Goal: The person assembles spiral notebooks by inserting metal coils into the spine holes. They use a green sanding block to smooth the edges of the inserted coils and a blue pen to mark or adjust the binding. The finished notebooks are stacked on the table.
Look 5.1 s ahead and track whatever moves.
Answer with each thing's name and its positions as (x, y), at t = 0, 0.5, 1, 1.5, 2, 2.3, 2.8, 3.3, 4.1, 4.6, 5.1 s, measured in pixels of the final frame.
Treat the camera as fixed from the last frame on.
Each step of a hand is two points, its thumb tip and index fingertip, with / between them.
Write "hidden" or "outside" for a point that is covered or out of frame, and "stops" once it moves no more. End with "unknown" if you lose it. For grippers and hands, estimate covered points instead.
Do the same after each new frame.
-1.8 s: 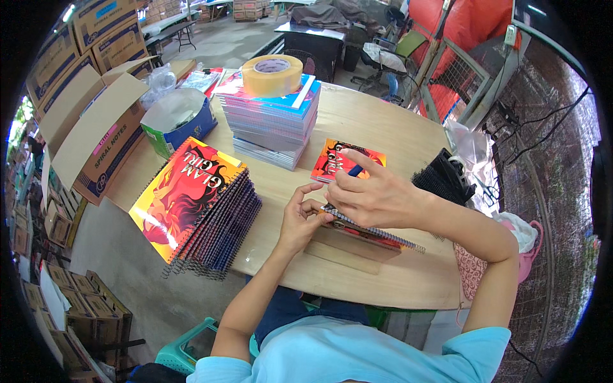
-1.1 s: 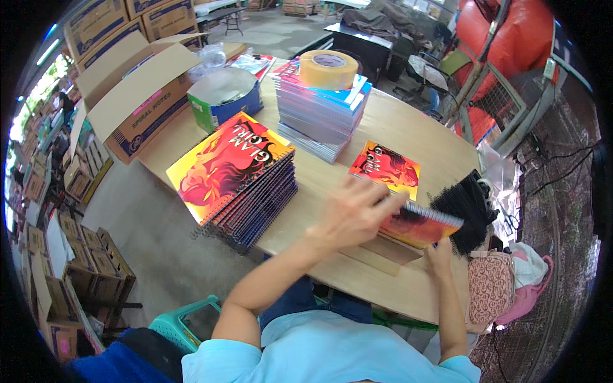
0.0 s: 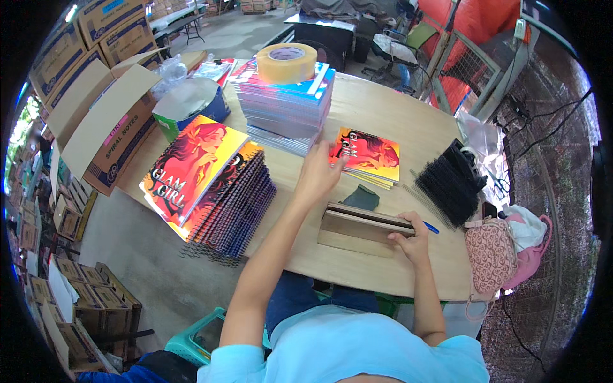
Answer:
red and yellow Glam Girl notebook: (367, 154) (370, 144) (331, 188) (364, 218) (367, 211) (367, 211) (364, 214) (360, 216) (374, 217) (376, 220) (379, 218)
dark green sanding pad: (362, 198) (362, 198) (362, 198) (362, 198) (362, 198) (362, 198) (362, 198) (354, 197) (422, 214) (419, 212) (388, 206)
black spiral coil: hidden hidden hidden hidden (434, 223) (429, 229) (419, 235) (429, 250) (426, 237) (418, 237) (411, 226)
left hand: (348, 161)/(333, 149) (341, 144)/(335, 136) (298, 197)/(292, 178) (332, 221)/(312, 194) (403, 229)/(408, 221) (404, 228)/(406, 223) (402, 235)/(407, 218) (411, 244)/(416, 225) (389, 229)/(388, 217) (385, 226)/(380, 205) (368, 218)/(354, 200)
right hand: (386, 238)/(398, 220) (414, 213)/(426, 193) (362, 198)/(365, 183) (407, 216)/(405, 202) (423, 219)/(421, 211) (417, 230)/(416, 222) (407, 239)/(408, 226) (356, 209)/(360, 185) (431, 217)/(406, 212) (408, 213)/(395, 202) (399, 212)/(385, 207)

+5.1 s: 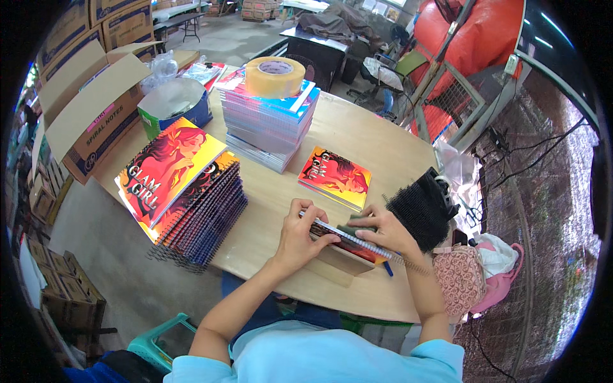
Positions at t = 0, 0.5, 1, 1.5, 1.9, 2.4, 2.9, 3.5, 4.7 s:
red and yellow Glam Girl notebook: (347, 241) (348, 245) (341, 238) (344, 240) (345, 240) (345, 242) (344, 242) (334, 226) (178, 181)
dark green sanding pad: (356, 230) (361, 225) (339, 214) (334, 217) (319, 208) stops
blue-handled pliers: (387, 265) (387, 265) (387, 265) (387, 265) (387, 265) (400, 234) (344, 183) hidden (385, 246)
black spiral coil: (378, 250) (368, 251) (357, 243) (357, 243) (353, 241) (352, 240) (354, 242) (375, 245) (206, 210)
left hand: (336, 240)/(323, 221) (335, 241)/(326, 206) (310, 228)/(305, 196) (309, 229)/(301, 192) (310, 231)/(301, 194) (313, 225)/(311, 207) (314, 223)/(309, 196) (351, 172)/(350, 161) (113, 186)/(132, 167)
right hand: (368, 236)/(354, 230) (351, 230)/(339, 218) (348, 216)/(337, 209) (342, 219)/(332, 214) (325, 216)/(320, 201) (390, 240)/(397, 226) (335, 214)/(326, 201) (384, 247)/(389, 232) (230, 140)/(230, 145)

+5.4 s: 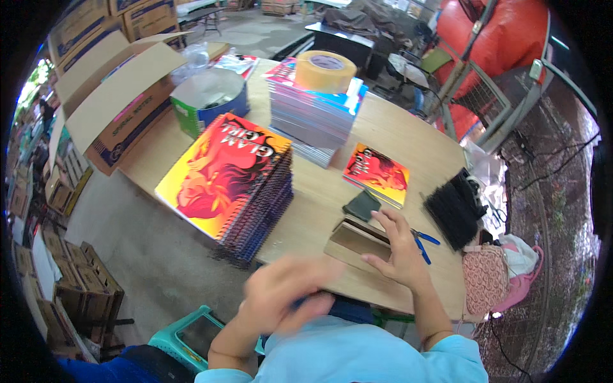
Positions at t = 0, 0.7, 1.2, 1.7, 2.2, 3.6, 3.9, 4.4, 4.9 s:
red and yellow Glam Girl notebook: (377, 173) (391, 163) (351, 215) (371, 238) (368, 233) (364, 233) (362, 233) (371, 235) (380, 237)
dark green sanding pad: (362, 205) (362, 205) (362, 205) (362, 205) (362, 205) (362, 205) (359, 206) (431, 235) (408, 221)
black spiral coil: hidden hidden hidden (433, 219) (446, 240) (425, 263) (423, 255) (416, 253) (421, 252)
brown cardboard stand: (362, 245) (369, 255) stops
left hand: (322, 295)/(323, 262) (363, 163)/(357, 150) (328, 218)/(321, 199) (347, 238)/(328, 208) (417, 253)/(425, 238) (407, 260)/(411, 253) (415, 260)/(415, 251) (398, 248)/(397, 240) (385, 242)/(385, 220)
right hand: (368, 249)/(379, 214) (423, 216)/(453, 187) (390, 226)/(393, 216) (415, 231)/(421, 219) (434, 236)/(434, 227) (416, 243)/(417, 226) (359, 221)/(358, 198) (425, 248)/(413, 232) (408, 237)/(396, 226)

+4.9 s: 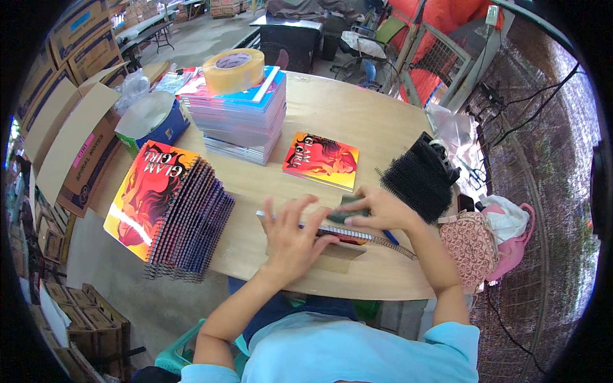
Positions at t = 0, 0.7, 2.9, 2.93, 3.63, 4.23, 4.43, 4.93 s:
red and yellow Glam Girl notebook: (321, 231) (324, 232) (328, 229) (328, 229) (324, 221) (159, 192) (148, 195) (148, 195)
dark green sanding pad: (350, 209) (344, 206) hidden hidden hidden (305, 206) stops
blue-handled pliers: (390, 236) (390, 236) (293, 173) (298, 175) (387, 224) (376, 235) (390, 224) (390, 224)
black spiral coil: (375, 239) (363, 238) (336, 226) (336, 226) (331, 209) (124, 184) (122, 179) (122, 179)
brown cardboard stand: (328, 253) (328, 253) (328, 253) (328, 253) (328, 253) (328, 253) (317, 242) (327, 241)
left hand: (328, 235)/(318, 214) (313, 231)/(293, 206) (289, 215)/(282, 191) (289, 215)/(281, 191) (264, 212)/(283, 187) (114, 193)/(113, 185) (176, 218)/(169, 187) (300, 160)/(285, 151)
right hand: (355, 226)/(343, 215) (341, 210)/(324, 199) (300, 203)/(293, 195) (302, 204)/(296, 194) (384, 227)/(390, 214) (361, 242)/(365, 218) (352, 250)/(354, 226) (359, 255)/(363, 230)

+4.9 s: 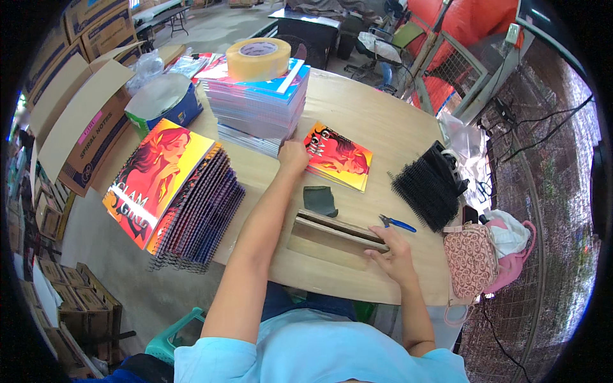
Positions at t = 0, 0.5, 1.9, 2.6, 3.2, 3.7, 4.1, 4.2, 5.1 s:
red and yellow Glam Girl notebook: (337, 155) (315, 186) (334, 229) (334, 226) (335, 224) (330, 225) (320, 226) (319, 225) (334, 228)
dark green sanding pad: (320, 200) (320, 200) (320, 200) (320, 200) (320, 200) (320, 200) (320, 200) (317, 201) (376, 218)
black spiral coil: hidden hidden hidden (411, 216) (412, 238) (398, 239) (393, 247) stops
brown cardboard stand: (337, 239) (324, 246) stops
left hand: (312, 155)/(298, 145) (274, 187)/(260, 158) (305, 233)/(283, 200) (375, 239)/(377, 233) (375, 233)/(375, 230) (373, 237)/(377, 231) (376, 250)/(377, 241) (380, 250)/(380, 240) (356, 241)/(358, 208)
right hand: (367, 255)/(373, 230) (359, 204)/(363, 189) (385, 233)/(381, 213) (414, 216)/(409, 208) (394, 236)/(392, 231) (382, 243)/(383, 228) (351, 203)/(345, 176) (325, 210)/(315, 185) (377, 224)/(366, 220)

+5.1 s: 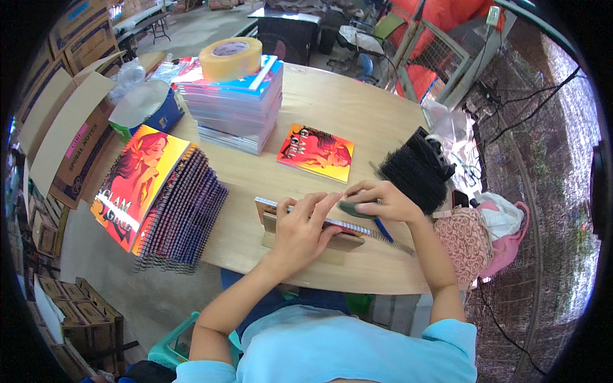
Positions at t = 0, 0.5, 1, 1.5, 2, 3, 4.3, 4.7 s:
red and yellow Glam Girl notebook: (314, 219) (315, 219) (330, 218) (323, 216) (319, 218) (319, 221) (325, 216) (278, 189)
dark green sanding pad: (358, 208) (361, 202) (353, 210) (335, 194) (320, 199) (291, 183) (291, 183) hidden
blue-handled pliers: (382, 228) (382, 228) (382, 228) (382, 228) (382, 228) (378, 215) (300, 192) (383, 231)
black spiral coil: (376, 235) (368, 231) (365, 226) (352, 218) (337, 220) (324, 218) (331, 210) (334, 204)
left hand: (339, 231)/(338, 198) (315, 222)/(297, 207) (326, 219)/(309, 205) (309, 214)/(292, 200) (288, 212)/(273, 194) (282, 214)/(273, 202) (288, 204)/(284, 194) (296, 107)/(293, 97)
right hand: (360, 214)/(349, 210) (364, 211)/(344, 204) (357, 203)/(344, 200) (340, 196)/(328, 192) (317, 196)/(309, 195) (375, 226)/(393, 208) (315, 195)/(321, 182) (382, 232)/(389, 220)

